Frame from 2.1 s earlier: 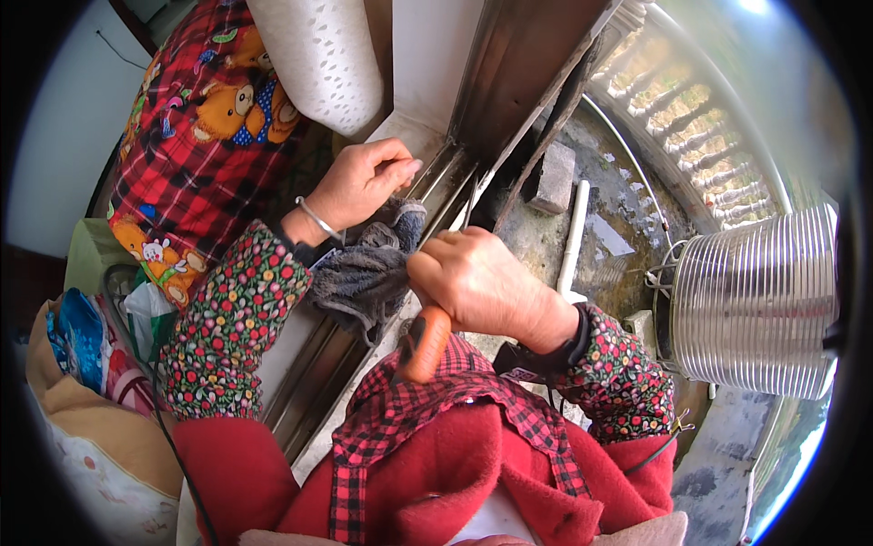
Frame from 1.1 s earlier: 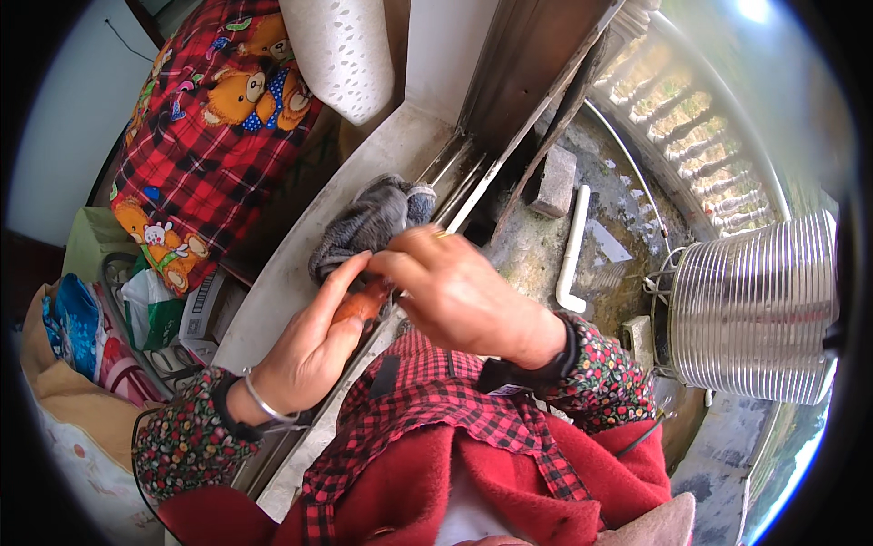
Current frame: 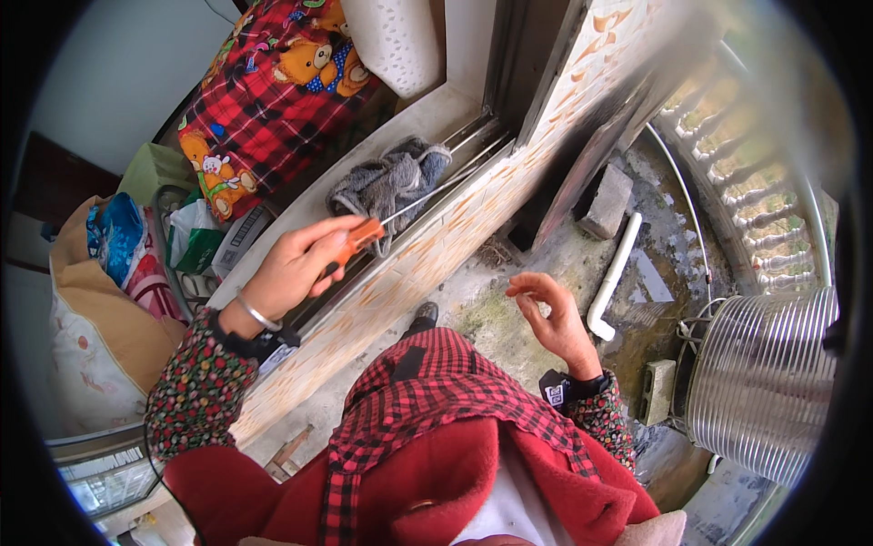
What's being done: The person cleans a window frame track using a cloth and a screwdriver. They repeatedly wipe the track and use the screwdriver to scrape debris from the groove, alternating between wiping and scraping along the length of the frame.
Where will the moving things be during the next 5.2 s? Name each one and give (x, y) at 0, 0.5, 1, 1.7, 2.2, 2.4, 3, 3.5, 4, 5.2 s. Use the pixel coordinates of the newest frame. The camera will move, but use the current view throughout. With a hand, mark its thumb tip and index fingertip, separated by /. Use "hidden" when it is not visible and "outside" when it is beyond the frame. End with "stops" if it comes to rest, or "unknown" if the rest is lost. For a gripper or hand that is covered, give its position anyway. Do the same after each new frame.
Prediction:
orange-handled screwdriver: (368, 231) (408, 209) (409, 213) (367, 232) (362, 252) (379, 247) (412, 211) (406, 217) (372, 246) (401, 242)
left hand: (341, 235)/(362, 222) (388, 216)/(407, 201) (386, 220)/(408, 206) (341, 259)/(359, 226) (336, 265)/(349, 246) (353, 256)/(364, 229) (393, 220)/(402, 206) (387, 228)/(400, 210) (342, 263)/(355, 237) (385, 265)/(384, 222)
right hand: (521, 299)/(515, 282) (526, 286)/(521, 270) (539, 282)/(535, 267) (536, 276)/(531, 261) (530, 272)/(526, 258) (537, 278)/(533, 264) (559, 289)/(556, 274) unknown

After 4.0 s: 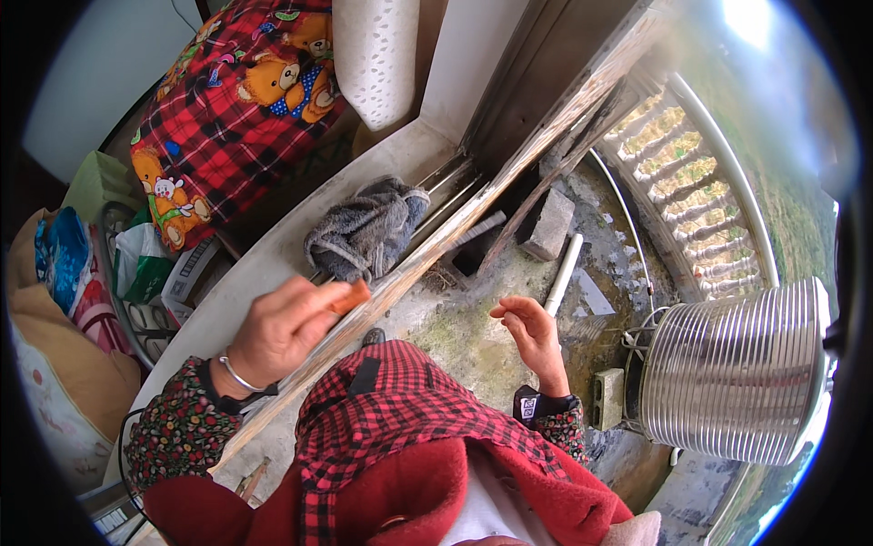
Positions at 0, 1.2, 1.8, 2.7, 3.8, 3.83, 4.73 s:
orange-handled screwdriver: (356, 293) (382, 287) (400, 269) (403, 270) (392, 280) (395, 292) (360, 295)
left hand: (325, 312)/(339, 285) (370, 312)/(361, 266) (444, 178)/(449, 173) (448, 190)/(474, 180) (450, 189)/(487, 171) (451, 190)/(489, 170) (415, 177)/(425, 172)
right hand: (506, 317)/(502, 303) (383, 301)/(362, 309) (399, 271)/(381, 285) (401, 274)/(389, 279) (390, 291)/(379, 287) (393, 302)/(382, 295) (353, 306)/(342, 307)

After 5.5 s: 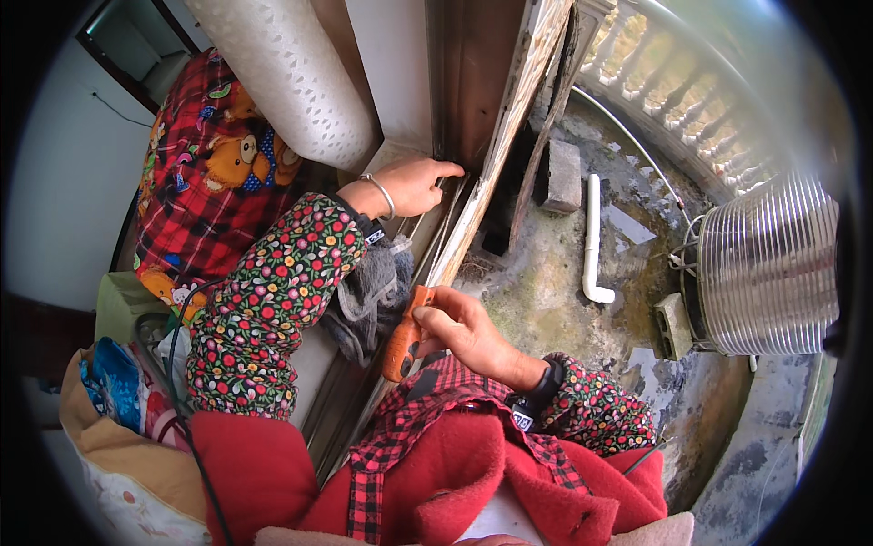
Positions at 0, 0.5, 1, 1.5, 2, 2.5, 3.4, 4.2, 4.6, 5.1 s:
orange-handled screwdriver: (421, 299) (472, 328) (477, 336) (448, 322) (443, 326) (421, 349) (429, 298) (453, 326) (426, 336) (431, 296)
left hand: (435, 192)/(456, 179) (438, 189)/(433, 184) (474, 177)/(457, 171) (469, 200)/(459, 196) (450, 189)/(448, 183) (413, 168)/(416, 161) (465, 187)/(480, 181) (482, 229)/(503, 212) (435, 186)/(448, 171) (451, 187)/(478, 181)
right hand: (415, 308)/(410, 310) (469, 337)/(455, 328) (475, 349)/(464, 338) (447, 333)/(435, 328) (441, 329)/(430, 331) (420, 366)/(410, 363) (426, 305)/(415, 307) (464, 332)/(439, 328) (428, 349)/(413, 345) (432, 305)/(417, 302)

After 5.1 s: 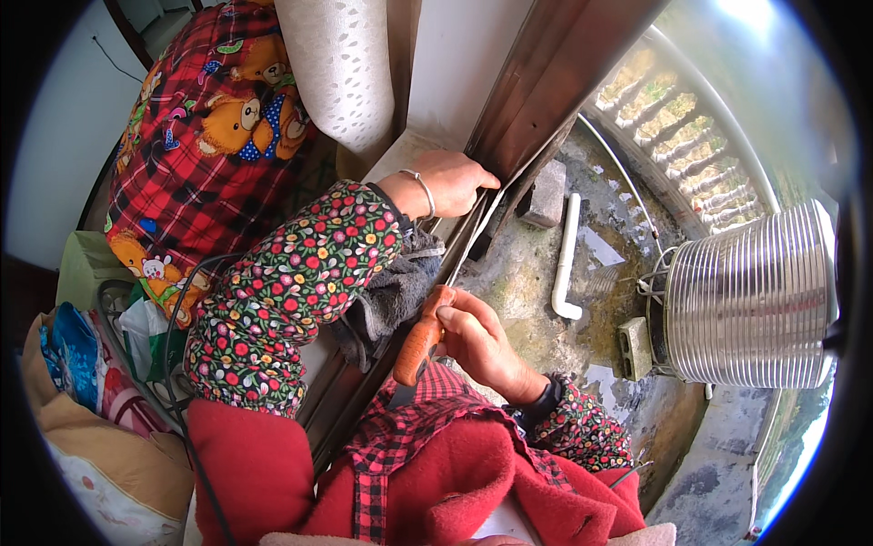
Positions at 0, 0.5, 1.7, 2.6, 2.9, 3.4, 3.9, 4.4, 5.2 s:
orange-handled screwdriver: (441, 299) (439, 309) (435, 304) (460, 327) (433, 336) (445, 305) (443, 310) (465, 329) (443, 305)
left hand: (465, 190)/(491, 187) (470, 195)/(498, 183) (472, 193)/(503, 184) (485, 187)/(515, 172) (460, 183)/(489, 172) (468, 192)/(495, 182) (466, 196)/(492, 189) (472, 179)/(506, 159) (474, 196)/(499, 189)
right hand: (441, 309)/(423, 303) (438, 323)/(423, 317) (432, 315)/(415, 314) (459, 340)/(441, 332) (433, 350)/(418, 350) (444, 315)/(427, 314) (442, 322)/(430, 318) (463, 345)/(446, 334) (442, 314)/(429, 313)

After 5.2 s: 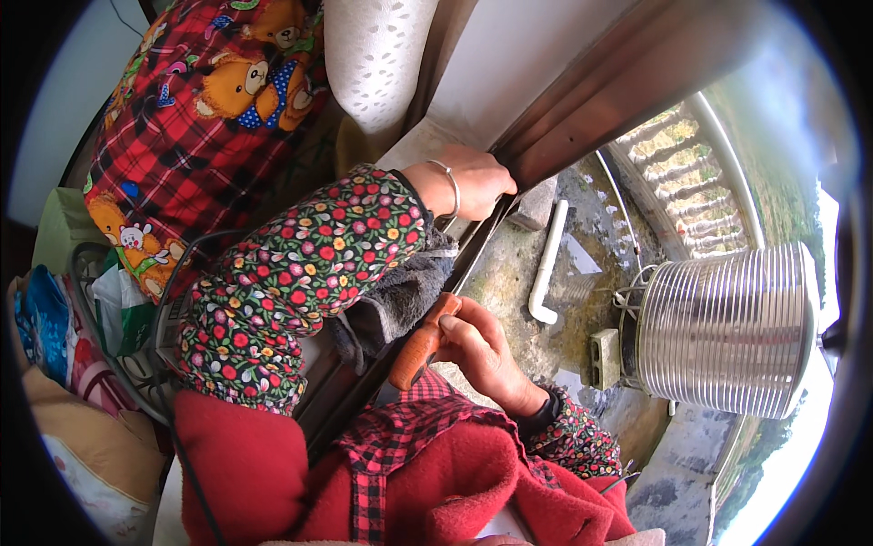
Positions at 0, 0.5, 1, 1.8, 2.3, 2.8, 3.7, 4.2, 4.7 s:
orange-handled screwdriver: (446, 306) (447, 321) (440, 345) (440, 301) (444, 349) (426, 342) (444, 297) (452, 321) (495, 352)
grey cloth: (396, 299) (396, 299) (396, 299) (396, 299) (396, 299) (396, 299) (396, 299) (396, 299) (452, 273)
left hand: (485, 196)/(509, 192) (489, 192)/(533, 184) (461, 176)/(490, 169) (459, 188)/(485, 176) (500, 226)/(539, 218) (458, 172)/(489, 164) (458, 186)/(489, 171) (461, 192)/(476, 163) (443, 210)/(459, 194)
right hand: (445, 316)/(429, 312) (443, 338)/(431, 324) (440, 364)/(423, 350) (444, 306)/(425, 310) (439, 367)/(425, 355) (429, 359)/(411, 352) (446, 308)/(423, 302) (453, 336)/(432, 322) (493, 370)/(476, 349)

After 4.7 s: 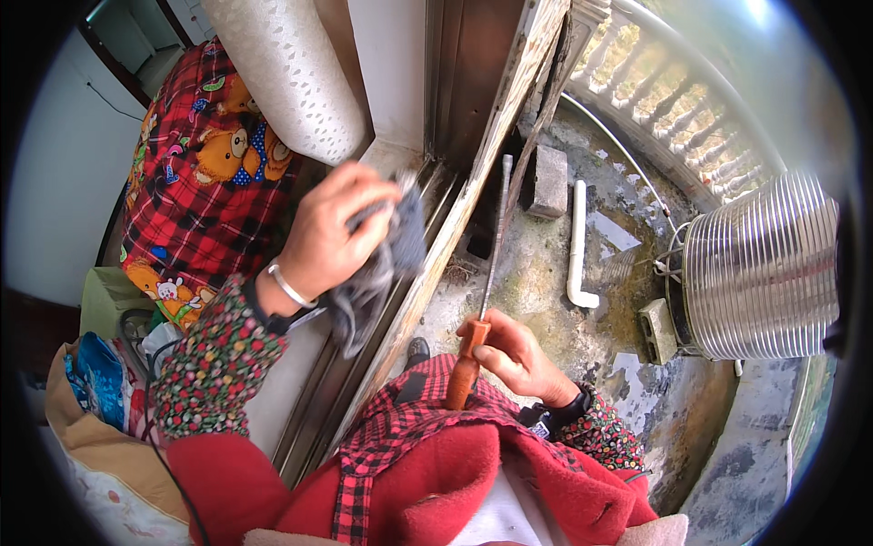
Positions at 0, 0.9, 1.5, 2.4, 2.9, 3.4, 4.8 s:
orange-handled screwdriver: (476, 334) (517, 331) (505, 334) (516, 336) (479, 286) (505, 271) (527, 251)
grey cloth: (378, 259) (413, 197) (425, 211) (420, 207) (435, 216) (448, 186) (413, 234)
left hand: (382, 211)/(390, 194) (405, 170)/(387, 139) (433, 200)/(438, 178) (420, 161)/(409, 148) (435, 198)/(442, 173) (435, 185)/(437, 165) (402, 221)/(404, 199)
right hand: (473, 352)/(458, 335) (515, 350)/(500, 333) (506, 353)/(489, 337) (531, 353)/(495, 319) (495, 296)/(470, 273) (482, 317)/(501, 292) (548, 297)/(564, 298)

